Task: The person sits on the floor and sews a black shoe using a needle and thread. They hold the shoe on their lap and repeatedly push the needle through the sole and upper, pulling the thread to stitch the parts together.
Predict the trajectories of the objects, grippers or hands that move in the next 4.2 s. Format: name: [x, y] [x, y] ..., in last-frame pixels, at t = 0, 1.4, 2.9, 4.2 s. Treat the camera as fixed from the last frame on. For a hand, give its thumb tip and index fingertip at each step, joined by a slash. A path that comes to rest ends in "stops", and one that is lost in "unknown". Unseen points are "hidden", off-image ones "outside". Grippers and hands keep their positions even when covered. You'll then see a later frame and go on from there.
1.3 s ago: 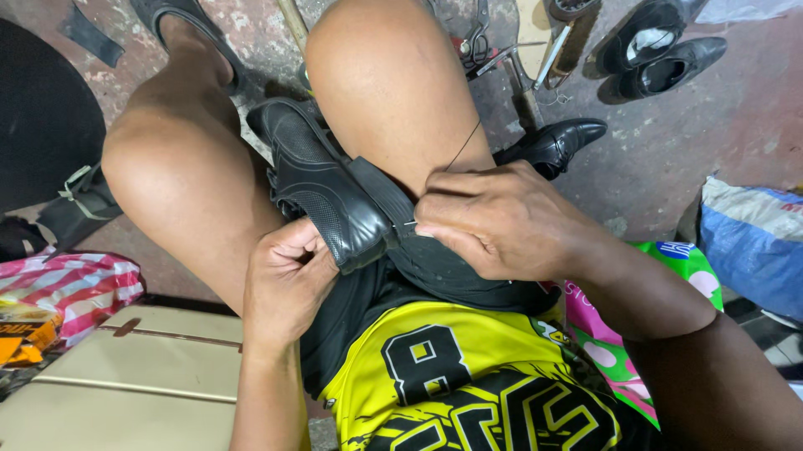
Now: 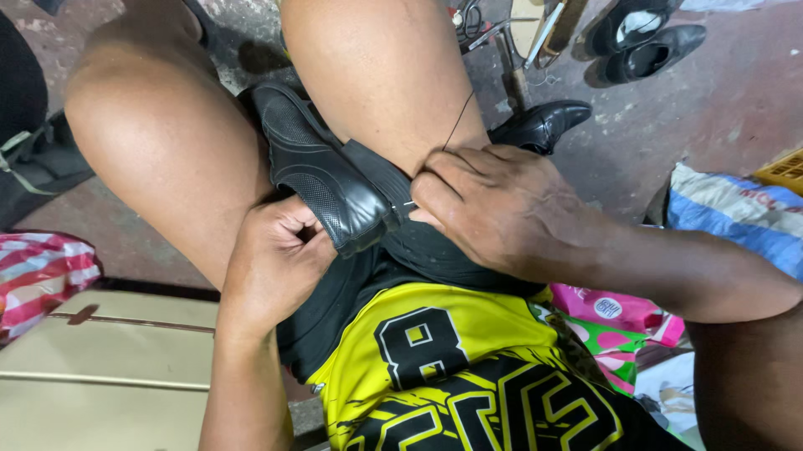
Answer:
black leather lace-up shoe: [320, 173] [313, 174] [313, 174] [308, 131]
sewing awl with yellow handle: [414, 204] [467, 207] hidden [487, 176]
black thread: [459, 119] [431, 161] [433, 187] hidden
left hand: [344, 232]/[351, 228] [382, 266]/[349, 238] [419, 268]/[338, 171] [379, 227]/[342, 162]
right hand: [428, 216]/[431, 196] [435, 244]/[502, 203] [652, 24]/[658, 21] [424, 217]/[417, 134]

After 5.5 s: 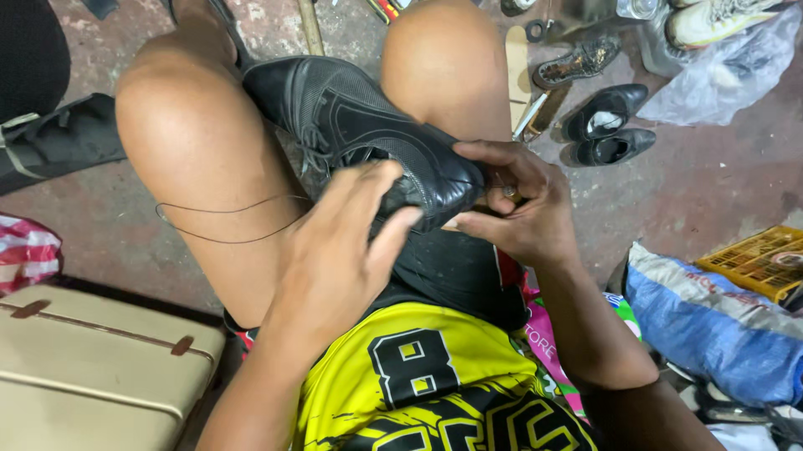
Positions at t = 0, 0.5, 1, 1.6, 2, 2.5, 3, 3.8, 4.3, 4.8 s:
black leather lace-up shoe: [370, 135] [369, 145] [361, 152] [370, 154] [366, 152] [350, 148] [327, 148] [362, 167] [362, 139] [356, 129]
sewing awl with yellow handle: [506, 192] [476, 201] [491, 208] [521, 199] [554, 181] [448, 203] [408, 167] [525, 201] [481, 214] [431, 228]
black thread: [226, 225] [245, 209] [246, 207] [281, 195] [503, 199] hidden hidden [459, 195] [509, 179] [509, 179]
left hand: [390, 213]/[382, 186] [374, 206]/[359, 218] [361, 210]/[333, 242] [359, 240]/[353, 226] [378, 216]/[378, 197] [389, 224]/[362, 235] [368, 232]/[337, 240] [359, 205]/[366, 184] [368, 211]/[370, 187] [371, 222]/[368, 194]
right hand: [448, 225]/[461, 151] [433, 244]/[455, 137] [433, 259]/[475, 152] [494, 207]/[498, 224] [545, 183]/[525, 201] [408, 204]/[436, 210] [362, 169]/[401, 177] [516, 156]/[493, 163] [509, 215]/[489, 195] [471, 243]/[447, 216]

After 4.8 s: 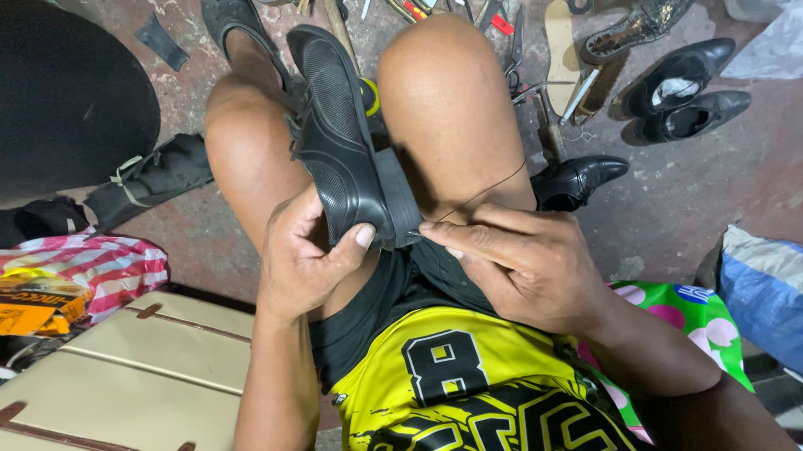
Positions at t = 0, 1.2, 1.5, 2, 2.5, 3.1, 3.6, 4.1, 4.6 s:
black leather lace-up shoe: [348, 144] [330, 125] [342, 119] [339, 123] [341, 136] [344, 137] [345, 139] [348, 138] [341, 134]
sewing awl with yellow handle: [420, 233] [427, 206] [438, 193] [438, 188] [503, 192] [483, 197] [484, 197] [482, 200] [467, 198]
left hand: [369, 228]/[367, 203] [380, 207]/[374, 196] [393, 197]/[386, 179] [409, 204]/[394, 177] [387, 208]/[377, 198] [390, 213]/[387, 183] [388, 217]/[385, 189] [390, 221]/[386, 194] [395, 215]/[385, 190]
right hand: [464, 248]/[431, 222] [467, 232]/[438, 201] [480, 236]/[451, 189] [473, 219]/[446, 182] [479, 196]/[466, 186] [460, 206]/[465, 200] [449, 212]/[465, 204] [459, 210]/[476, 205] [444, 210]/[465, 199]

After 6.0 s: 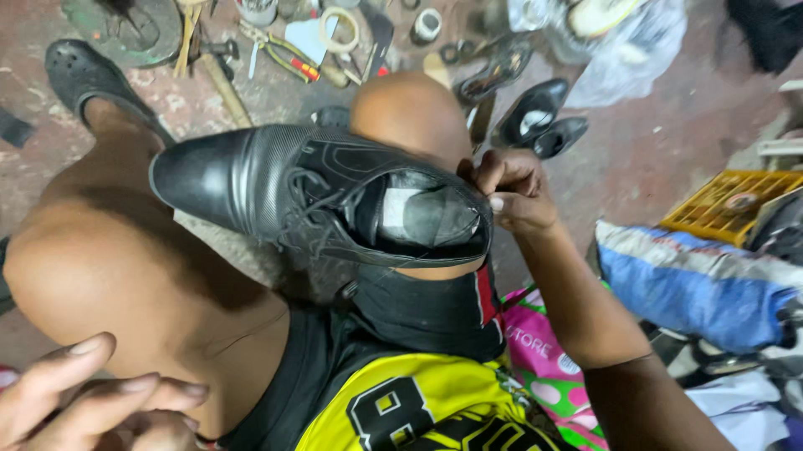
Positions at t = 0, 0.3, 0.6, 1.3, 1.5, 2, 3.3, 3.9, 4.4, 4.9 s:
black leather lace-up shoe: [326, 198] [323, 202] [299, 186] [289, 194] [286, 202] stops
sewing awl with yellow handle: [479, 215] [462, 221] [442, 228] [394, 244] [388, 245] [384, 252] [411, 235] [437, 246] [412, 279] [404, 292]
black thread: [245, 336] hidden hidden hidden hidden [444, 198] [398, 241] [404, 246] [367, 285] [362, 314]
left hand: [202, 410]/[194, 368] [371, 323]/[369, 296] [374, 264]/[367, 257] [310, 262]/[324, 257] [309, 273]/[311, 284] [325, 278]/[327, 280] [314, 282]/[312, 288] [385, 293]/[363, 281] [316, 301]/[301, 281] [393, 302]/[337, 241]
right hand: [495, 199]/[493, 199] [490, 209]/[484, 204] [446, 220]/[454, 219] [404, 247]/[409, 240] [404, 255]/[404, 245] [409, 266]/[398, 252] [389, 268]/[443, 227] [405, 271]/[453, 246] [387, 299]/[393, 271] [380, 312]/[381, 293]

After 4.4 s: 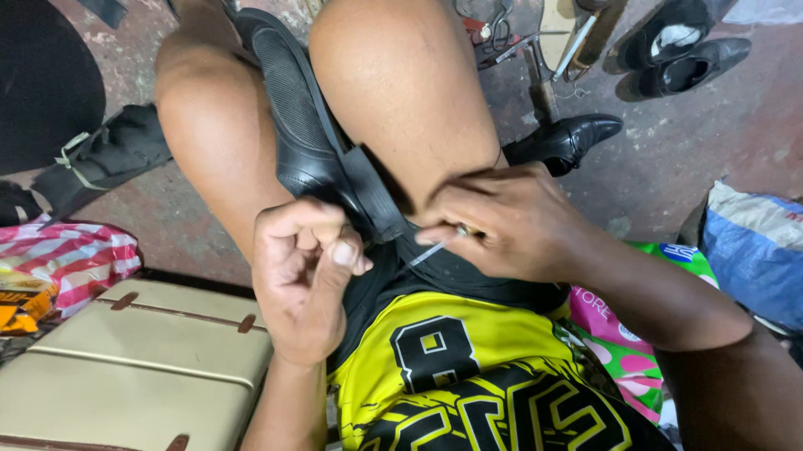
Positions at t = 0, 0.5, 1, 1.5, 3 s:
sewing awl with yellow handle: [452, 236] [439, 248] [433, 252] [426, 255] [459, 182]
black thread: [399, 236] [389, 266] [428, 219] [462, 179] [258, 232]
left hand: [345, 244]/[331, 221] [427, 257]/[370, 183] [431, 265]/[333, 178] [412, 262]/[331, 179] [189, 235]/[178, 231]
right hand: [421, 252]/[433, 223] [410, 265]/[415, 246] [703, 57]/[707, 47] [447, 243]/[422, 214] [415, 214]/[404, 151]

